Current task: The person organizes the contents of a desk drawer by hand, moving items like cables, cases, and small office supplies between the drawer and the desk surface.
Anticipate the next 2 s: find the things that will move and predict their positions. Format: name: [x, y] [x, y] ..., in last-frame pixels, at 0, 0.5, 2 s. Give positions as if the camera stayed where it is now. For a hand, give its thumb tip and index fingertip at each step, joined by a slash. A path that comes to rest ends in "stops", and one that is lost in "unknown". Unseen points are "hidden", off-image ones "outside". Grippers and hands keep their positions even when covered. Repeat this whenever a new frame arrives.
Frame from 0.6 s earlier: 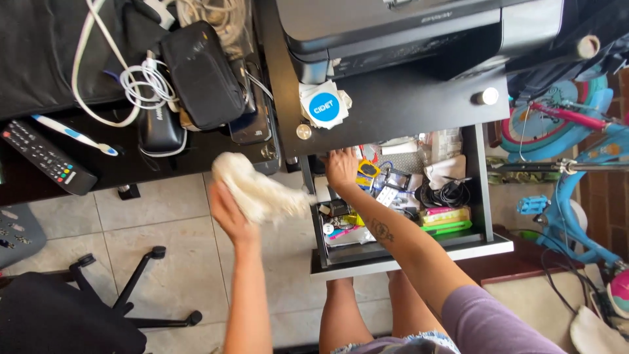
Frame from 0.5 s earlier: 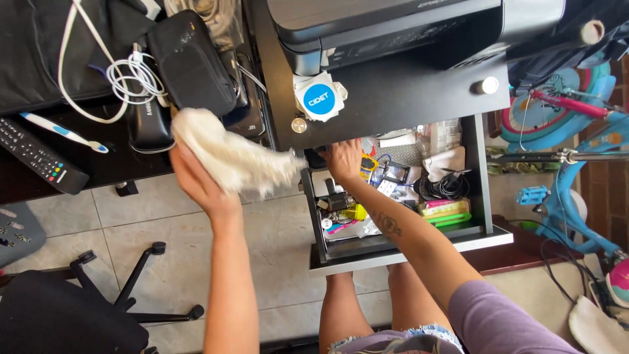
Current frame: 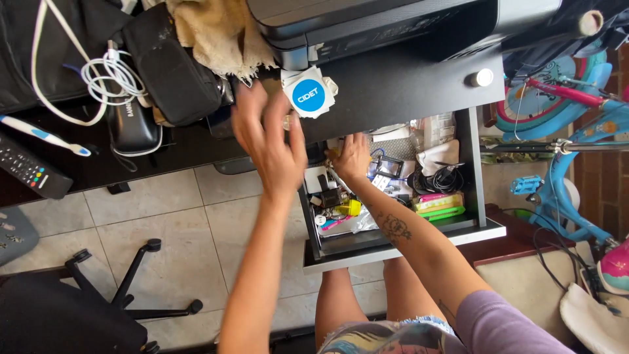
left hand: [293, 113]/[287, 98] [336, 180]/[329, 161] [360, 228]/[356, 225]
right hand: [329, 154]/[346, 134] [340, 166]/[355, 147] [317, 150]/[324, 139]

